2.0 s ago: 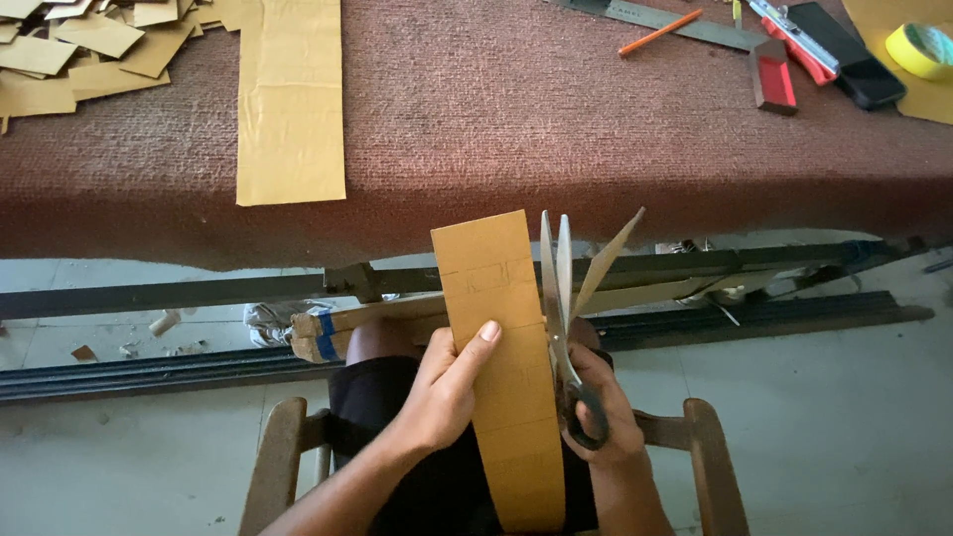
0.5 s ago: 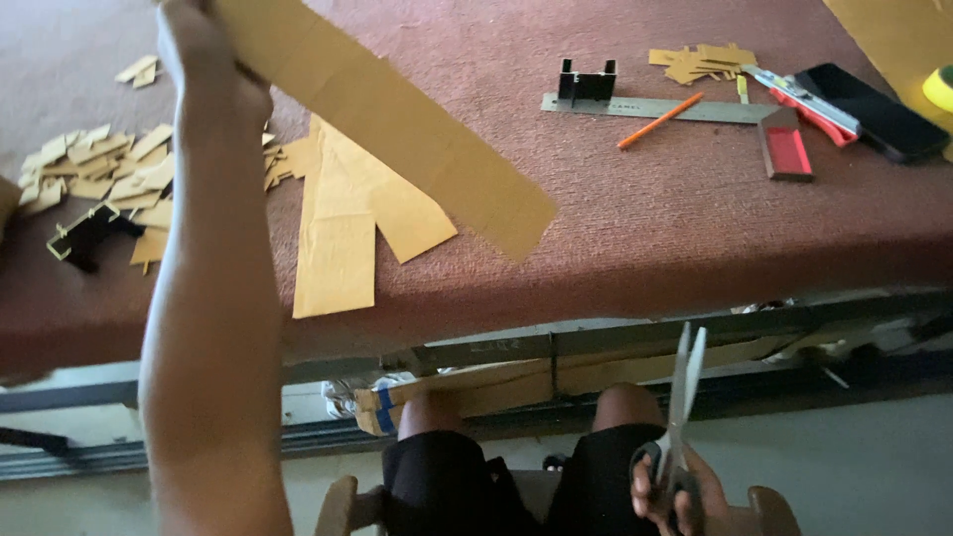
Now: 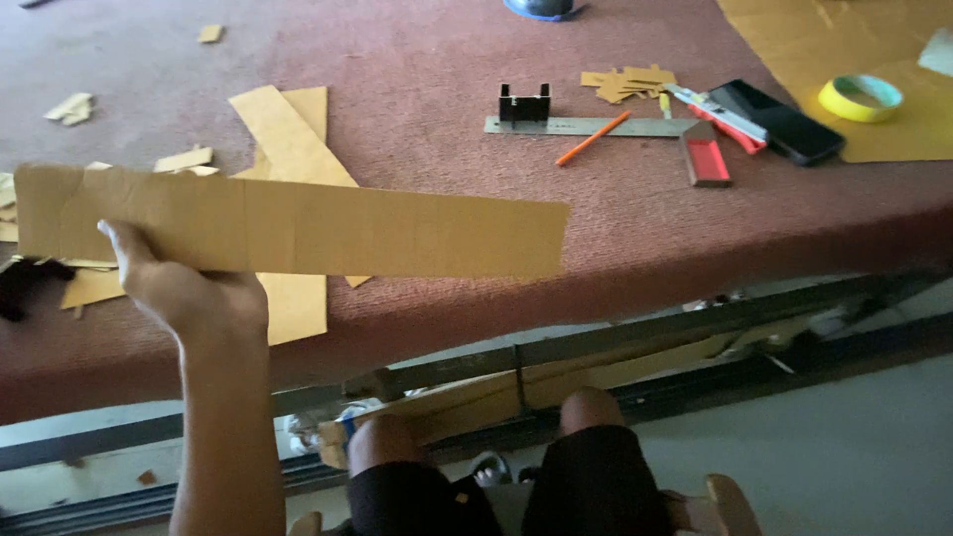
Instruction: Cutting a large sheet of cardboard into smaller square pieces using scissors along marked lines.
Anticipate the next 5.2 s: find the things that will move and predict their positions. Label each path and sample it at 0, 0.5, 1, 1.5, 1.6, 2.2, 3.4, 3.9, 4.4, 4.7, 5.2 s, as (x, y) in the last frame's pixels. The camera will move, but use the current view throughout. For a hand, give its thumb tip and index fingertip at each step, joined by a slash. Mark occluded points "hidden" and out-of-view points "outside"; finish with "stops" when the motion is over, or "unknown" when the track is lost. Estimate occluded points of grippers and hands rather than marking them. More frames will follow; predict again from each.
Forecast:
black-handled scissors: (679, 464) (755, 503) (529, 393) (551, 243) (544, 195) (507, 80) (536, 203) (490, 170) stops
marked cardboard strip: (290, 226) (293, 253) (279, 308) (269, 124) (299, 94) (338, 115) (342, 143) (313, 134) (323, 128) stops
left hand: (104, 220)/(140, 180) (104, 285)/(123, 228) (92, 348)/(115, 292) (324, 114)/(336, 114) (329, 88)/(342, 92) (443, 156)/(458, 150) (465, 167)/(427, 82) (438, 123)/(385, 56) (446, 127)/(394, 62) stops

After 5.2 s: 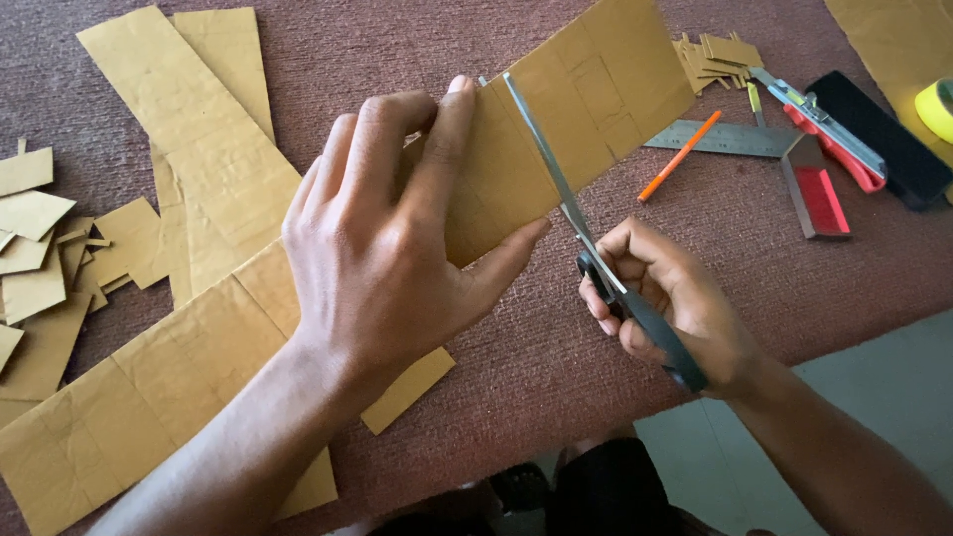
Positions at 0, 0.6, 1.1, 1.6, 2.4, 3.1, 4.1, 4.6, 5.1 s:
black-handled scissors: (600, 259) (600, 261) (594, 252) (587, 248) (586, 245) (587, 260) (650, 215) (582, 265) (578, 266)
marked cardboard strip: (343, 268) (342, 269) (334, 265) (331, 264) (325, 261) (225, 317) (349, 225) (381, 242) (383, 247)
left hand: (548, 204)/(464, 87) (551, 204)/(465, 89) (535, 200)/(461, 84) (535, 202)/(457, 85) (528, 205)/(453, 88) (522, 185)/(413, 50) (493, 191)/(414, 48) (520, 213)/(443, 77) (523, 217)/(443, 82)
right hand: (614, 329)/(593, 289) (615, 328)/(594, 288) (602, 319)/(594, 293) (600, 317)/(598, 301) (610, 299)/(617, 299) (595, 330)/(604, 312) (654, 289)/(639, 269) (598, 330)/(594, 298) (593, 336)/(595, 301)

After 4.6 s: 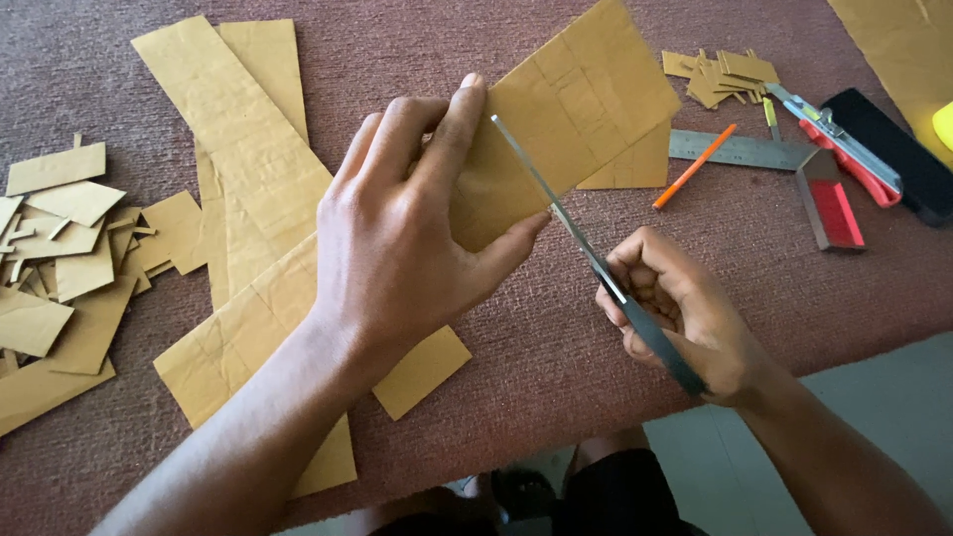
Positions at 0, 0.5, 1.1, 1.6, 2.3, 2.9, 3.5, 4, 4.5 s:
black-handled scissors: (599, 265) (595, 267) (590, 262) (586, 261) (584, 258) (602, 248) (591, 267) (637, 224) (611, 261)
marked cardboard strip: (417, 231) (418, 236) (417, 236) (409, 235) (408, 234) (343, 278) (334, 274) (413, 208) (478, 165)
left hand: (542, 213)/(477, 84) (544, 217)/(476, 89) (543, 218)/(474, 95) (537, 217)/(467, 90) (537, 217)/(465, 78) (541, 207)/(442, 57) (533, 205)/(410, 24) (513, 216)/(442, 59) (528, 216)/(468, 85)
right hand: (613, 327)/(610, 298) (608, 333)/(610, 301) (600, 318)/(605, 305) (602, 315)/(605, 310) (597, 315)/(604, 310) (600, 303)/(615, 301) (595, 320)/(607, 306) (650, 276)/(639, 264) (628, 332)/(614, 284)

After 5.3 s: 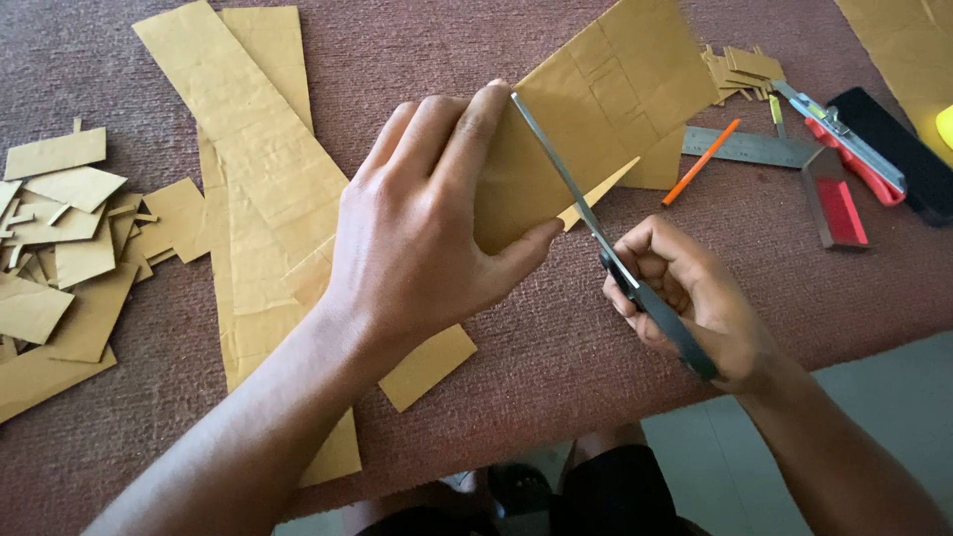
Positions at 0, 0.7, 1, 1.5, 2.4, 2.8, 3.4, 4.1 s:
marked cardboard strip: (499, 167) (492, 164) (490, 164) (420, 212) (425, 220) (427, 220) (426, 219) (421, 196)
left hand: (550, 217)/(504, 92) (541, 215)/(493, 86) (542, 213)/(491, 80) (541, 205)/(457, 30) (554, 223)/(494, 68) (553, 226)/(497, 72) (547, 217)/(485, 68) (535, 187)/(449, 47)
right hand: (630, 320)/(618, 286) (622, 306)/(623, 292) (615, 301)/(621, 296) (616, 299)/(626, 289) (607, 306)/(623, 293) (609, 313)/(621, 295) (614, 302)/(624, 286) (609, 318)/(616, 297)

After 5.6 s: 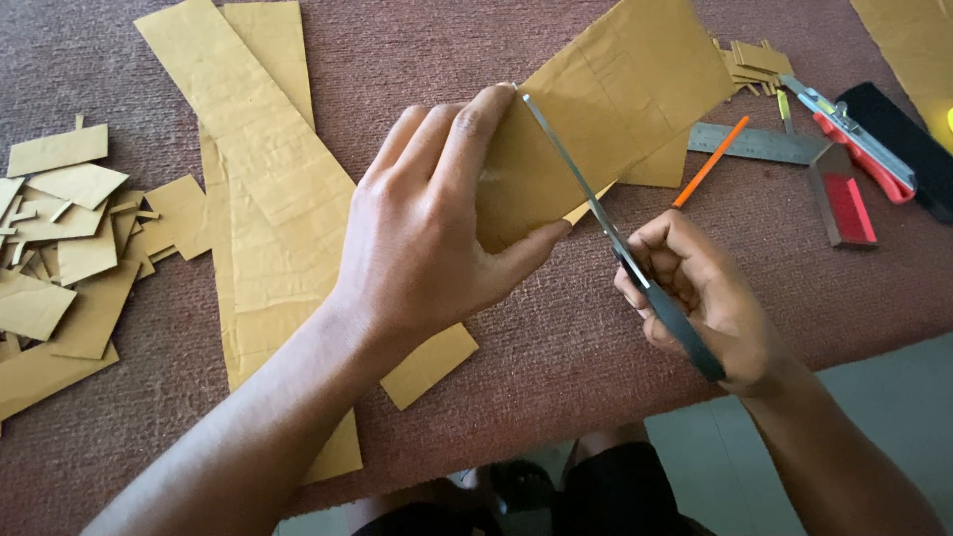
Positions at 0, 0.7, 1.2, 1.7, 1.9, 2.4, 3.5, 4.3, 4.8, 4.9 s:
black-handled scissors: (622, 253) (620, 251) (614, 248) (607, 244) (607, 244) (618, 250) (661, 223) (694, 206) (705, 202) (703, 196)
marked cardboard strip: (573, 131) (571, 133) (561, 131) (558, 132) (557, 132) (480, 159) (538, 78) (470, 150) stops
marked cardboard strip: (292, 191) (292, 191) (292, 191) (292, 191) (292, 191) (292, 191) (292, 191) (301, 176) (398, 86) (428, 58)
left hand: (565, 224)/(506, 94) (557, 222)/(506, 95) (551, 213)/(500, 91) (552, 213)/(499, 88) (547, 215)/(482, 67) (538, 207)/(465, 61) (502, 161)/(443, 45) (392, 263)/(410, 239) (390, 55)/(418, 55) (386, 57)/(405, 51)
right hand: (638, 320)/(631, 274) (625, 310)/(632, 289) (624, 304)/(631, 292) (618, 306)/(632, 297) (621, 298)/(629, 294) (625, 315)/(628, 288) (668, 288)/(658, 255) (697, 268)/(678, 233) stops

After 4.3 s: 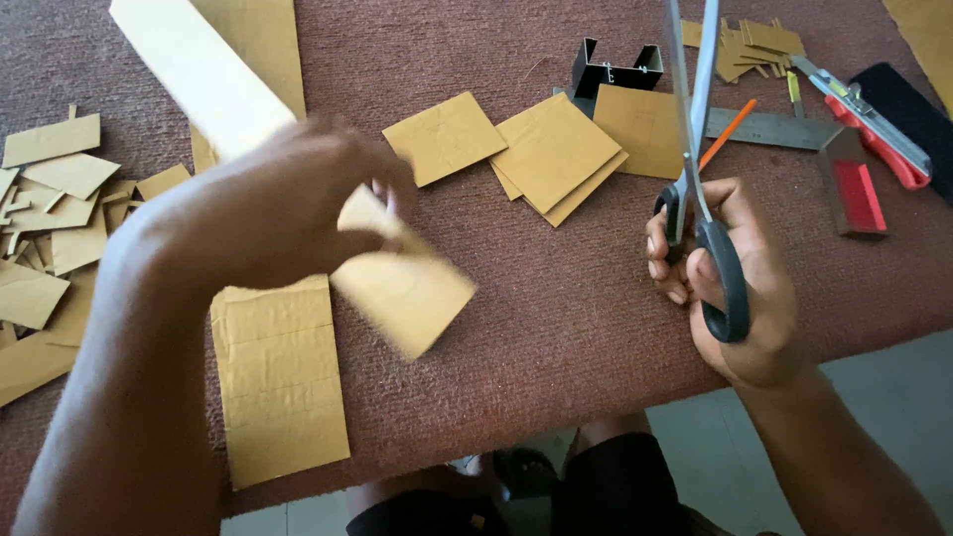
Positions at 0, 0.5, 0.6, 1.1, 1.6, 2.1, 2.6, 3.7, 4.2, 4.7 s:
black-handled scissors: (695, 194) (706, 189) (705, 182) (618, 248) (625, 232) (617, 221) (499, 112) (552, 124) stops
marked cardboard strip: (290, 164) (380, 69) (408, 39) (339, 117) (214, 135) (253, 264) (226, 224) (293, 227) (290, 230) (295, 220)
left hand: (386, 253)/(404, 228) (372, 36)/(401, 36) (370, 38)/(388, 32) (325, 1)/(423, 6) (424, 141)/outside (509, 200)/(442, 30) (324, 63)/(330, 39) (478, 141)/(408, 13) (483, 148)/(410, 6) (486, 147)/(412, 12)
right hand: (696, 258)/(679, 222) (701, 252)/(680, 212) (700, 252)/(677, 216) (620, 307)/(627, 261) (632, 279)/(642, 267) (625, 276)/(622, 253) (527, 171)/(540, 137) (604, 175)/(562, 166) (602, 189)/(556, 167) (600, 183)/(556, 169)

